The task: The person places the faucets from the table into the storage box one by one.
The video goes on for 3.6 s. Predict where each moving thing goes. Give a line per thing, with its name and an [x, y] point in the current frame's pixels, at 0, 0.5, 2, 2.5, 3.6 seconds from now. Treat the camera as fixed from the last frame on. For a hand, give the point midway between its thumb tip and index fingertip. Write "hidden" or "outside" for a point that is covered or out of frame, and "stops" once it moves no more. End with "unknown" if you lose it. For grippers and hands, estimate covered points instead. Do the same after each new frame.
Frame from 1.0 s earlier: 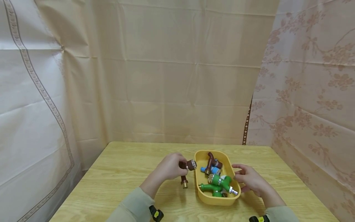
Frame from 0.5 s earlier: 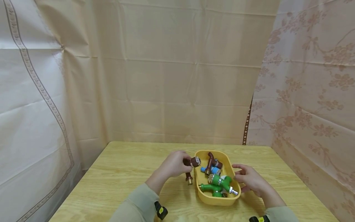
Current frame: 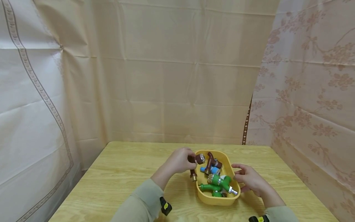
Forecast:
brown faucet with brass thread: [194, 163] [199, 161] [205, 164] [203, 171] [201, 171]
left hand: [196, 162] [202, 160] [209, 162] [206, 161] [190, 149]
right hand: [233, 171] [233, 171] [233, 171] [234, 171] [235, 162]

